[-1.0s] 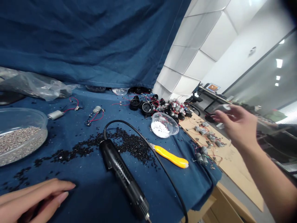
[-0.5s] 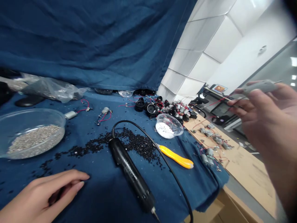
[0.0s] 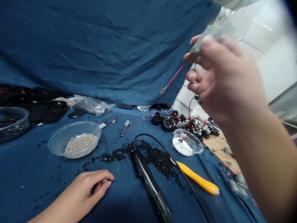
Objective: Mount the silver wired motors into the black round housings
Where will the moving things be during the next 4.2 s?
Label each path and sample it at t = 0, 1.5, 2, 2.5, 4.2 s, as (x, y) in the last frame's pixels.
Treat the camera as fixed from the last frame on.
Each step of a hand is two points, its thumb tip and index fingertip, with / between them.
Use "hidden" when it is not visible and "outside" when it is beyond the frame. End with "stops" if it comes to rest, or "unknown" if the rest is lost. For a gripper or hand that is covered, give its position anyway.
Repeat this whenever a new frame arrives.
silver motor with red and black wires: (205, 42) (91, 189) (100, 207) (92, 190) (92, 189)
right hand: (201, 47)/(185, 46) (95, 200)/(108, 207) unknown

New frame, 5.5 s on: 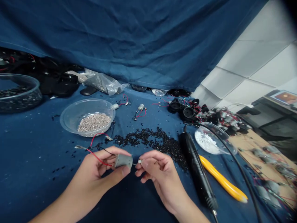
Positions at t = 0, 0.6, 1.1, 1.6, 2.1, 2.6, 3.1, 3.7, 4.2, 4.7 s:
silver motor with red and black wires: (123, 162) (124, 163) (123, 168) (125, 169) (125, 168) (123, 168) (120, 160) (116, 158) (137, 138) (139, 140)
small white plastic gear: (140, 162) (133, 167) hidden hidden hidden hidden hidden hidden (129, 158) (129, 158)
left hand: (131, 166)/(131, 160) (131, 170)/(129, 162) (129, 171)/(130, 165) (133, 173)/(131, 169) (132, 173)/(129, 171) (130, 171)/(126, 171) (126, 165)/(123, 159) (127, 158)/(124, 157) (128, 147)/(129, 140) (136, 167)/(131, 165)
right hand: (140, 161)/(139, 162) (130, 169)/(131, 172) (135, 174)/(127, 176) (134, 178)/(131, 184) (133, 177)/(132, 182) (133, 178)/(132, 182) (128, 170)/(127, 168) (121, 173)/(128, 164) (130, 142)/(135, 139) (130, 141)/(131, 142)

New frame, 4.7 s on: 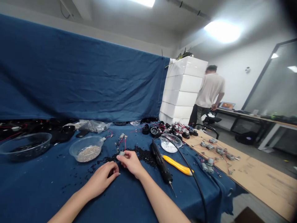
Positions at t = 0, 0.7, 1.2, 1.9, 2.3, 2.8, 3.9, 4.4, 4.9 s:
silver motor with red and black wires: (122, 154) (126, 152) (123, 154) (123, 156) (123, 156) (127, 153) (118, 164) (119, 164) (121, 163)
left hand: (121, 172)/(118, 173) (118, 162)/(119, 158) (118, 159)/(118, 157) (116, 158)/(117, 157) (119, 164)/(119, 162) (120, 174)/(119, 171) (120, 167)/(119, 161) stops
right hand: (116, 156)/(117, 158) (120, 154)/(121, 155) (117, 156)/(119, 158) (117, 159)/(119, 159) (119, 159)/(122, 159) (119, 157)/(121, 158) (112, 169)/(115, 169) (112, 169)/(116, 168) (113, 168)/(117, 168)

